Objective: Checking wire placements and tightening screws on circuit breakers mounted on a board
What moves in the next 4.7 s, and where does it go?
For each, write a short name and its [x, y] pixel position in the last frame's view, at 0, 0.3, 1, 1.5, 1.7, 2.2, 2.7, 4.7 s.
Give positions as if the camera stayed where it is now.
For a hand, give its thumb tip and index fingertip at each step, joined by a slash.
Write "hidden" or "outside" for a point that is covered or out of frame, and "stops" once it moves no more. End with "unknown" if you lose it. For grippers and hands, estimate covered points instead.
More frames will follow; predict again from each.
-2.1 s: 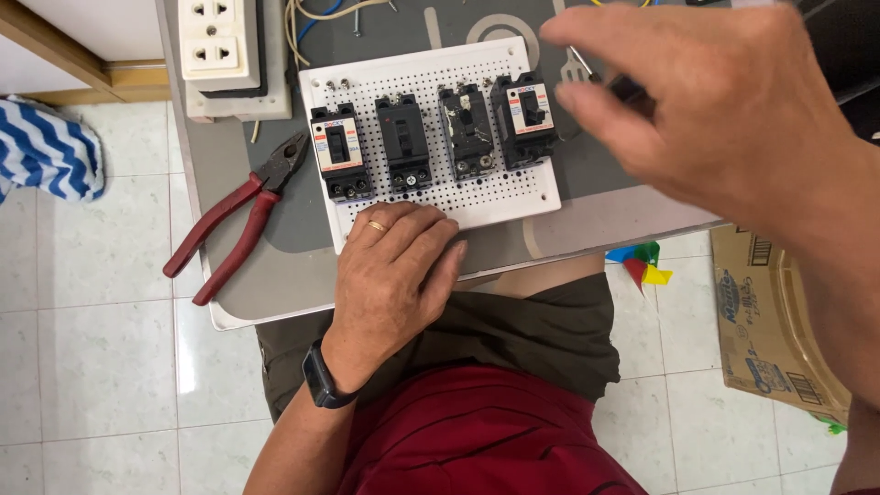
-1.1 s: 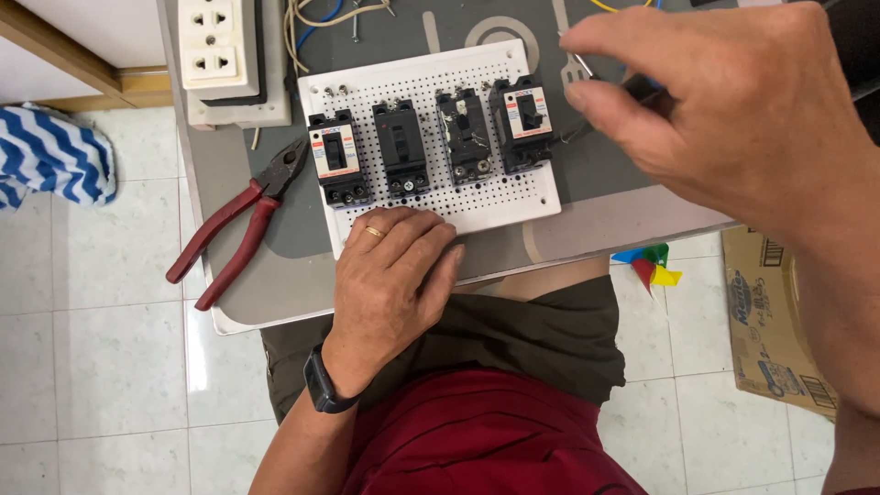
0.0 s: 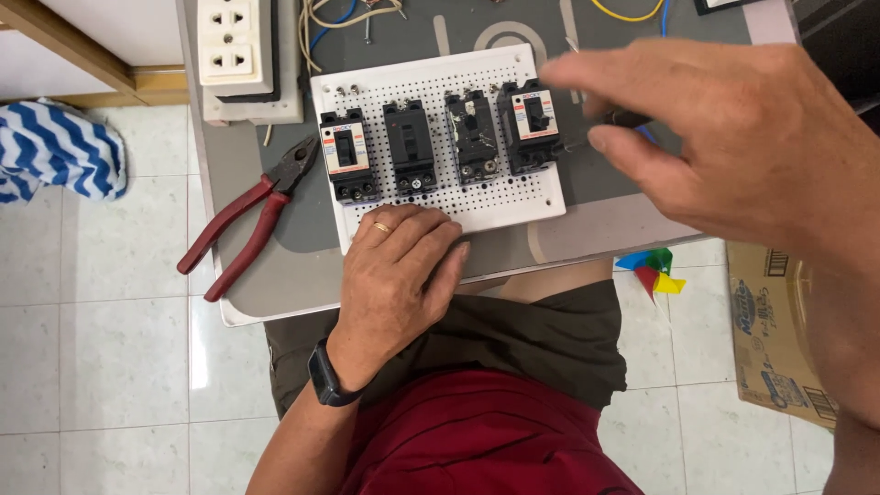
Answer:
black screwdriver with blue collar: [628, 118] [614, 119] [625, 103] [604, 122] [634, 106] [618, 125] [637, 129] [628, 93]
left hand: [463, 243]/[457, 231] [462, 244]/[455, 231] [460, 244]/[454, 232] [461, 244]/[457, 233] [478, 258]/[467, 247] [485, 266]/[468, 250] [478, 263]/[468, 250] [517, 315]/[513, 309]
right hand: [604, 124]/[553, 77] [598, 129]/[539, 87] [607, 116]/[567, 42] [592, 124]/[537, 84] [585, 90]/[570, 54] [608, 129]/[555, 85] [589, 122]/[575, 86] [607, 99]/[617, 98]

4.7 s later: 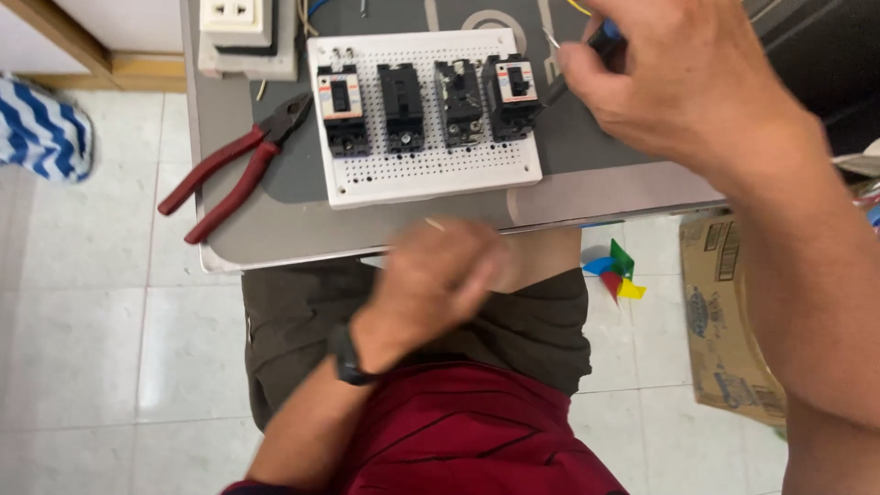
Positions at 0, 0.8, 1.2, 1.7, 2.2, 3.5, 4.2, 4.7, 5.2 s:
black screwdriver with blue collar: [602, 44] [593, 62] [602, 68] [604, 64] [600, 76] [604, 51] [630, 60] [629, 32] [615, 41]
left hand: [500, 252]/[497, 249] [429, 188]/[423, 182] [426, 188]/[422, 180] [423, 188]/[419, 181] [425, 192]/[420, 183] [431, 180]/[428, 173] [447, 173]/[443, 171] [446, 173]/[441, 171] [436, 185]/[430, 179]
right hand: [585, 51]/[593, 49] [575, 64]/[535, 18] [581, 55]/[563, 16] [584, 51]/[567, 12] [601, 77]/[555, 21] [589, 52]/[582, 39] [592, 43]/[585, 0] [589, 49]/outside [597, 57]/outside

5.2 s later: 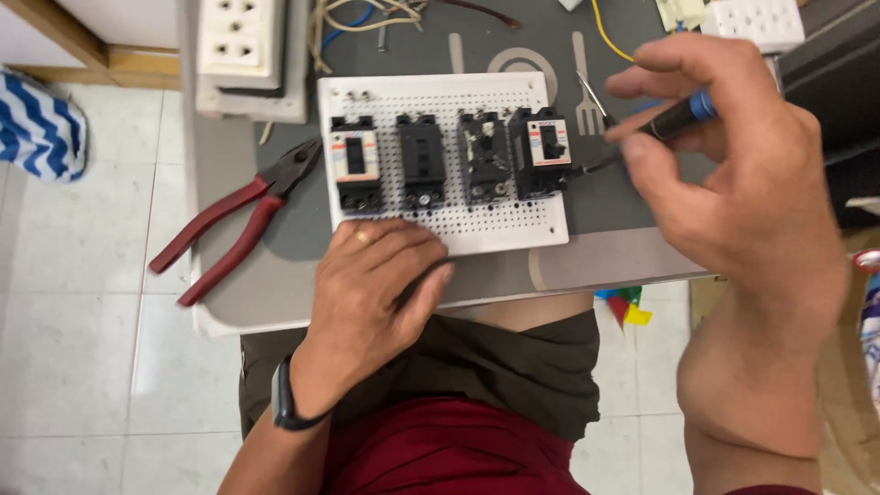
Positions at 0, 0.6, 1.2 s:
black screwdriver with blue collar: [664, 125] [645, 144] [633, 151]
left hand: [451, 263]/[445, 253] [438, 276]/[434, 269] [439, 277]/[433, 270]
right hand: [642, 138]/[653, 54] [611, 134]/[623, 85] [632, 119]/[633, 91]

